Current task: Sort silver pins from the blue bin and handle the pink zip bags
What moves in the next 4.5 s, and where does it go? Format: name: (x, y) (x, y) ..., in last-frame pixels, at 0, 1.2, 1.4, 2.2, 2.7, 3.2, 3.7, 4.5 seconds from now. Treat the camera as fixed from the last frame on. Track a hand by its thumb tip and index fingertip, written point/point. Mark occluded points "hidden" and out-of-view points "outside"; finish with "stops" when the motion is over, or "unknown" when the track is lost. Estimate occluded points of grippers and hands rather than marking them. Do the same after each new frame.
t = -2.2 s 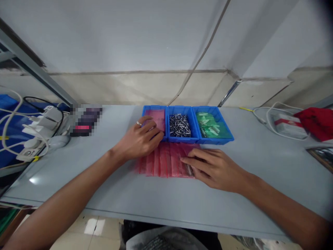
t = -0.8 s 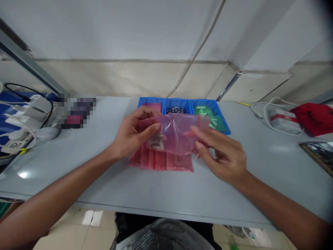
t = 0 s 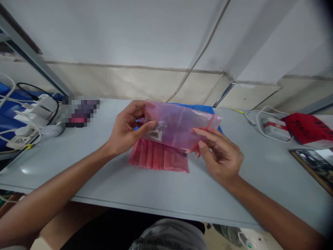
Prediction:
pink zip bag with small parts: (180, 126) (174, 126) (179, 131) (176, 135) (165, 115) (153, 112) stops
pink zip bag with small parts: (176, 161) (176, 161) (176, 161) (176, 161) (176, 161) (176, 161) (179, 155) (178, 155)
left hand: (158, 125)/(154, 108) (153, 126)/(146, 123) (141, 121)/(142, 132) (160, 132)/(154, 130) (156, 123)/(153, 109) (151, 123)/(155, 115) (151, 126)/(156, 119) (152, 125)/(156, 121)
right hand: (199, 145)/(195, 131) (206, 134)/(233, 111) (205, 140)/(199, 132) (206, 149)/(189, 151) (191, 149)/(185, 130) (177, 172)/(167, 153) (180, 160)/(169, 145) (187, 153)/(174, 149)

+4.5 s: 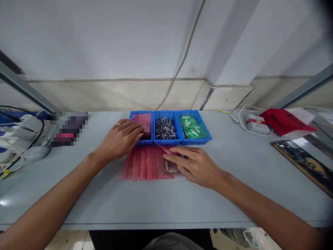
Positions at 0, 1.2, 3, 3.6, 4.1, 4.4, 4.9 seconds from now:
pink zip bag with small parts: (169, 162) (170, 164) (164, 129) (163, 143) (162, 150) (139, 119) (142, 124)
pink zip bag with small parts: (151, 164) (151, 164) (151, 164) (151, 164) (151, 164) (151, 164) (161, 162)
left hand: (142, 135)/(147, 130) (142, 135)/(144, 132) (128, 146)/(123, 147) (148, 142)/(145, 136) (159, 150)/(155, 136) (135, 121)/(125, 101) (142, 135)/(148, 128)
right hand: (178, 159)/(166, 157) (178, 158)/(167, 156) (194, 141)/(194, 136) (186, 154)/(175, 157) (178, 157)/(169, 137) (177, 159)/(165, 149) (168, 176)/(155, 164)

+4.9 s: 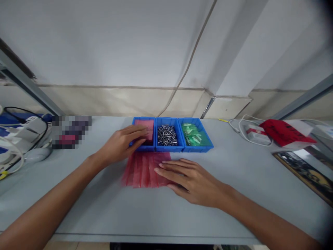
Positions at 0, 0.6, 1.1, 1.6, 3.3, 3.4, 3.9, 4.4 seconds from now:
pink zip bag with small parts: (162, 168) (171, 174) (174, 141) (171, 138) (174, 144) (165, 144) (143, 129) (145, 129)
left hand: (144, 141)/(151, 134) (149, 147)/(153, 143) (150, 147)/(149, 126) (154, 155)/(152, 131) (152, 141)/(146, 138) (154, 143)/(152, 145) (136, 126)/(133, 119) (143, 137)/(148, 132)
right hand: (169, 183)/(156, 170) (185, 168)/(167, 163) (196, 153)/(192, 144) (200, 147)/(205, 135) (186, 159)/(177, 154) (184, 160)/(175, 152) (176, 175)/(163, 169) (173, 179)/(158, 174)

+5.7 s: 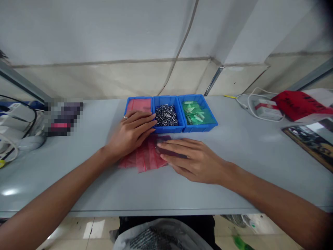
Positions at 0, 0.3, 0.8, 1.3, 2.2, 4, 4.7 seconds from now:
pink zip bag with small parts: (163, 148) (165, 155) (170, 151) (168, 138) (179, 125) (175, 127) (171, 140)
left hand: (152, 130)/(160, 123) (148, 125)/(153, 119) (144, 124)/(148, 119) unknown
right hand: (171, 160)/(161, 156) (171, 163)/(173, 161) (182, 148)/(165, 134) (191, 147)/(192, 131) (193, 132)/(195, 117) (198, 135)/(196, 127) (182, 149)/(177, 119)

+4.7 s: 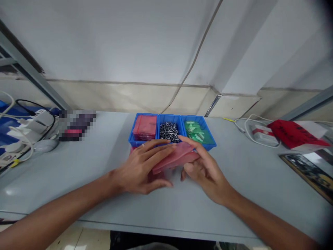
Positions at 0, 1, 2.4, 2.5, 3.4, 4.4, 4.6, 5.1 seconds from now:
pink zip bag with small parts: (174, 157) (147, 126) hidden hidden hidden hidden (146, 124) (146, 124)
pink zip bag with small parts: hidden (159, 168) (187, 133) (183, 131) (173, 141) (183, 133) (185, 151) (163, 158)
left hand: (171, 185)/(178, 150) (149, 135)/(155, 129) (158, 156)/(162, 143) (158, 149)/(159, 139) (147, 142)/(144, 127) (155, 142)/(156, 139) (162, 152)/(164, 143) (160, 153)/(157, 152)
right hand: (183, 166)/(180, 138) (170, 185)/(158, 175) (199, 161)/(207, 134) (200, 159)/(203, 135) (203, 150)/(203, 144) (213, 140)/(215, 138) (209, 144)/(211, 141) (186, 163)/(180, 168)

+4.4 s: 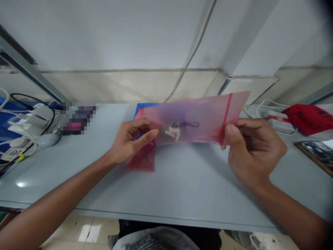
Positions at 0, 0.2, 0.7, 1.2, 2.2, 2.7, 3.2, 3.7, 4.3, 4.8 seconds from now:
pink zip bag with small parts: (190, 121) (193, 140) (168, 149) (175, 131) (151, 115) (149, 112) (149, 112) (149, 112) hidden hidden
pink zip bag with small parts: (143, 160) (143, 160) (143, 160) (143, 160) (143, 160) (160, 157) (158, 158) (171, 156) (191, 120) (182, 120)
left hand: (159, 132)/(160, 129) (166, 143)/(168, 133) (164, 144)/(161, 143) (162, 136)/(162, 114) (153, 130)/(161, 117) (156, 133)/(160, 119) (157, 133)/(162, 117) (156, 131)/(160, 116) (155, 139)/(161, 127) (155, 133)/(155, 119)
right hand: (226, 127)/(228, 125) (220, 132)/(222, 129) (194, 153)/(187, 159) (189, 160)/(180, 134) (168, 186)/(153, 179) (173, 170)/(168, 166) (171, 169)/(161, 160) (185, 156)/(170, 149) (216, 144)/(216, 117) (216, 131)/(227, 105)

